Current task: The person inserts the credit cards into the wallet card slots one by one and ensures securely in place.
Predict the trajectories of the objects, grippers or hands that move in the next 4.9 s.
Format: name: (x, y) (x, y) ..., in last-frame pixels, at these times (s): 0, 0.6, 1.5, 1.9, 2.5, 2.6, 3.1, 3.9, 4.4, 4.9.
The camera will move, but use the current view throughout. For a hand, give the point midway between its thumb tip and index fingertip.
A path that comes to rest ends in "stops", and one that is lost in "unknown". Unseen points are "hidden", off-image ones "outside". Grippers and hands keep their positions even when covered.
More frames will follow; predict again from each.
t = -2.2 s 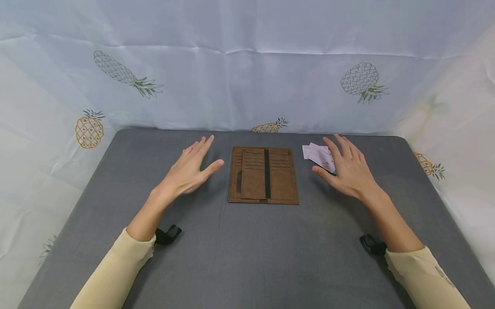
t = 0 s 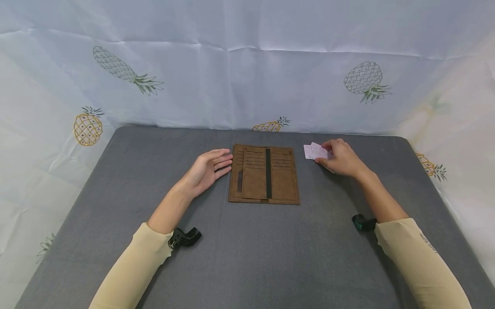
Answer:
pink floral card: (323, 155) (326, 159) (313, 153) (302, 150) (294, 149) (293, 149) (289, 151) (287, 151) stops
left hand: (225, 150) (227, 153) (231, 160) (231, 162) stops
right hand: (321, 154) (325, 150) (313, 139) (303, 136) (297, 136) (296, 136) (295, 138) (295, 140) stops

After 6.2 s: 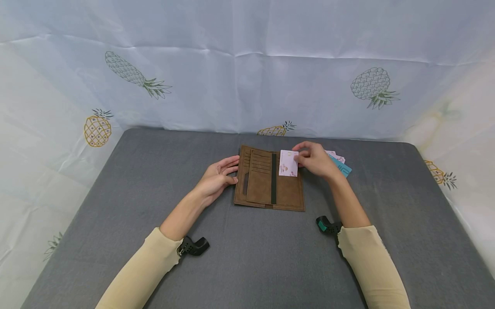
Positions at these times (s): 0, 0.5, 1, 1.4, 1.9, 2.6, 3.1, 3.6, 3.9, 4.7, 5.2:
pink floral card: (288, 164) (288, 165) (288, 167) (288, 170) (288, 172) stops
blue credit card: (342, 167) (342, 167) (342, 167) (342, 167) (342, 167) (342, 167) (342, 167) (342, 167) (342, 167) (332, 167) (332, 167)
right hand: (295, 154) (294, 156) (293, 162) (294, 165) (294, 169) (294, 173) (293, 169) (302, 161) (312, 157) (328, 159) (331, 159)

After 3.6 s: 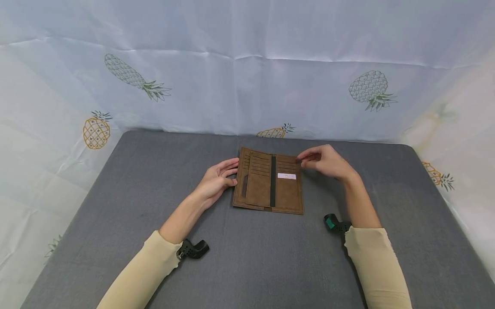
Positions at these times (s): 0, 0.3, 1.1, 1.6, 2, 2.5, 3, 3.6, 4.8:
blue credit card: (340, 169) (340, 169) (331, 169) (332, 168) (335, 170) (325, 165) (310, 159) (288, 156) (264, 158)
right hand: (301, 162) (311, 158) (327, 161) (330, 161) (335, 155) (326, 152) (311, 146) (291, 143) (268, 145)

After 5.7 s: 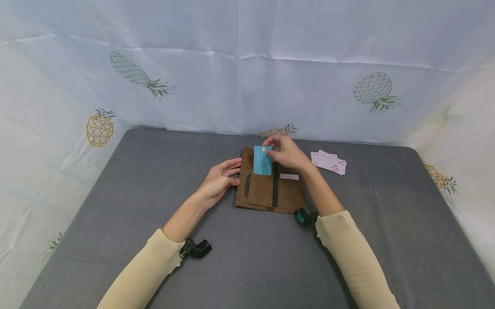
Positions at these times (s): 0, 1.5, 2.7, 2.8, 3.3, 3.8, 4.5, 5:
blue credit card: (263, 160) (263, 165) (263, 170) stops
right hand: (264, 149) (265, 158) (265, 168) (265, 169) (264, 172) (265, 170) (279, 162) (295, 155)

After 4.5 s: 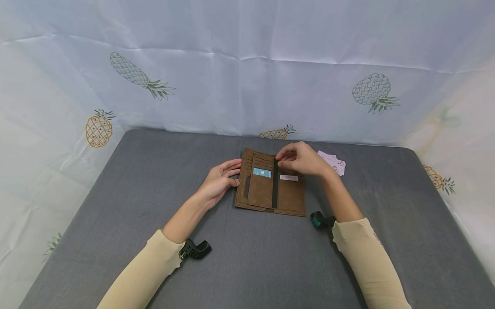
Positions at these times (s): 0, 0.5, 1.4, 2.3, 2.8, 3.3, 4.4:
pink floral card: (334, 164) (333, 165) (330, 166) (331, 167) (329, 164) (314, 157) (294, 155)
right hand: (279, 163) (294, 155) (323, 159) (327, 161) (325, 152) (315, 147) (299, 146)

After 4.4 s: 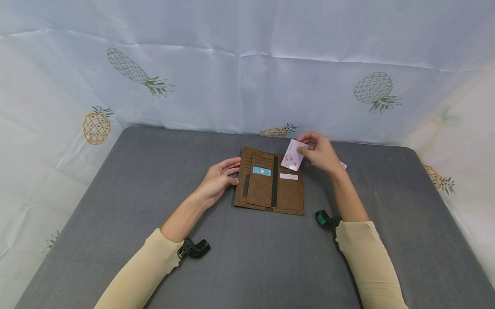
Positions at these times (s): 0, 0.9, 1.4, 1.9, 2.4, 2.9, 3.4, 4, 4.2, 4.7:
pink floral card: (294, 154) (292, 158) (292, 160) (291, 162) (290, 162) (289, 167) stops
right hand: (299, 145) (296, 150) (296, 153) (294, 155) (293, 159) (291, 165) (290, 169) (290, 170) (290, 168) (299, 159)

